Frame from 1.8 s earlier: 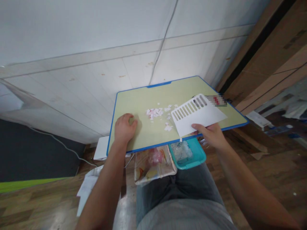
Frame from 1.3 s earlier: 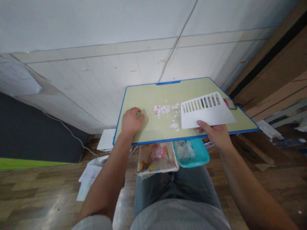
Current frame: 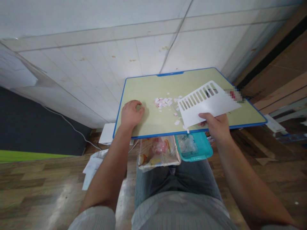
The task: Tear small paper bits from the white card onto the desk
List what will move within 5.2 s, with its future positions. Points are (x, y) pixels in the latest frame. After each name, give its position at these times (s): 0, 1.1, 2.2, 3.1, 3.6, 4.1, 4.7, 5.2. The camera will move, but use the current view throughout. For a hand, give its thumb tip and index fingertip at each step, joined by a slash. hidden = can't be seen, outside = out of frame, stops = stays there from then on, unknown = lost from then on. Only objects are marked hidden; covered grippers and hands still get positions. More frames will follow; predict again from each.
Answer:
white slotted plastic scraper card: (206, 105) (202, 101) (208, 101) (206, 103) (204, 107) (207, 104) (211, 92) (202, 92)
right hand: (197, 113)/(202, 117) (190, 113)/(195, 120) (198, 110)/(204, 112) (196, 113)/(203, 117) (197, 115)/(203, 116) (199, 112)/(205, 113) (197, 102)/(201, 108) (190, 103)/(191, 113)

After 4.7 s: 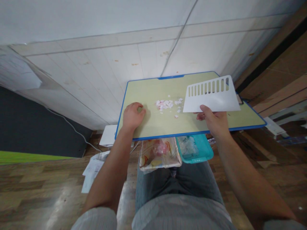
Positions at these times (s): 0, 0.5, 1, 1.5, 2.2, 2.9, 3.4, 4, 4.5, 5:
white slotted plastic scraper card: (211, 95) (202, 95) (204, 100) (200, 107) (200, 108) (212, 94) (200, 99) (203, 100) (199, 108) (199, 108)
small white paper bit: (176, 116) (176, 116) (176, 116) (176, 116) (176, 116) (176, 116) (176, 116) (179, 118) (187, 131) (189, 134)
right hand: (198, 105)/(201, 111) (191, 105)/(192, 115) (196, 109)/(198, 114) (200, 113)/(203, 111) (201, 114)/(204, 110) (199, 103)/(201, 106) (191, 110)/(195, 119) (194, 110)/(197, 115) (199, 114)/(202, 110) (199, 114)/(202, 111)

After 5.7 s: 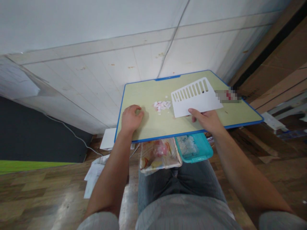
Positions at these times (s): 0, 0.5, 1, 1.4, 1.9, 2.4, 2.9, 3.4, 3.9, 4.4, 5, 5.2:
white slotted plastic scraper card: (196, 99) (191, 105) (189, 110) (191, 109) (201, 103) (192, 103) (189, 105) (188, 112) (187, 112) (187, 113) (210, 98) (209, 94)
right hand: (187, 109)/(195, 119) (182, 115)/(190, 118) (181, 120)/(190, 127) (183, 119)/(191, 124) (192, 112)/(197, 118) (187, 112)/(185, 119) (185, 115)/(188, 126) (185, 120)/(189, 128) (185, 121)/(188, 128) (184, 122)/(187, 129) (201, 106)/(203, 106) (200, 103)/(203, 104)

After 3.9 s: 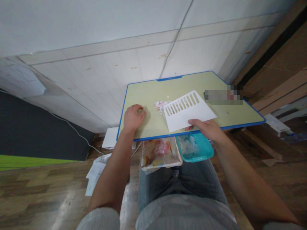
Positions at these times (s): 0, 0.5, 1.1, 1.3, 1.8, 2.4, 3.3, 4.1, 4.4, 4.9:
white slotted plastic scraper card: (189, 112) (188, 113) (211, 99) (210, 95) (202, 95) (199, 105) (197, 108) (213, 92) (209, 90) (198, 94)
right hand: (186, 121)/(189, 128) (185, 122)/(188, 129) (202, 106)/(205, 107) (202, 103)/(204, 104) (195, 105)/(196, 109) (200, 110)/(202, 107) (199, 112)/(201, 105) (202, 99)/(203, 103) (200, 98)/(200, 103) (193, 103)/(193, 111)

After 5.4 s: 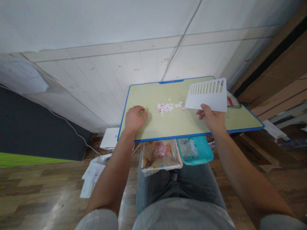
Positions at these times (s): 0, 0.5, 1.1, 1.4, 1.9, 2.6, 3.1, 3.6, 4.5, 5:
white slotted plastic scraper card: (207, 96) (210, 97) (206, 99) (207, 99) (204, 101) (199, 105) (200, 105) (197, 105) (196, 107) (190, 107)
right hand: (200, 104)/(201, 108) (204, 106)/(205, 109) (202, 108)/(203, 113) (202, 109)/(204, 112) (200, 110)/(203, 114) (197, 112)/(200, 116) (197, 112)/(202, 114) (192, 113)/(196, 117) (189, 116)/(194, 120) (183, 116)/(188, 124)

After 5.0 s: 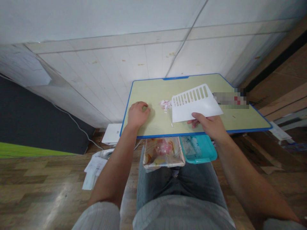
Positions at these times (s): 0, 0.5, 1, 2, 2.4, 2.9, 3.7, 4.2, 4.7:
white slotted plastic scraper card: (195, 104) (197, 103) (195, 104) (202, 104) (209, 103) (199, 106) (195, 112) (208, 113) (221, 115)
left hand: (147, 109)/(148, 108) (147, 109)/(148, 108) (147, 109)/(148, 107) (167, 123)/(172, 119) (166, 123)/(173, 121) (160, 114)/(164, 109) (147, 101)/(148, 96) (143, 98)/(142, 94) (143, 99)/(142, 96)
right hand: (188, 113)/(192, 122) (192, 113)/(198, 126) (188, 114)/(194, 128) (195, 113)/(199, 125) (199, 111)/(202, 122) (192, 114)/(196, 124) (190, 121)/(196, 135) unknown

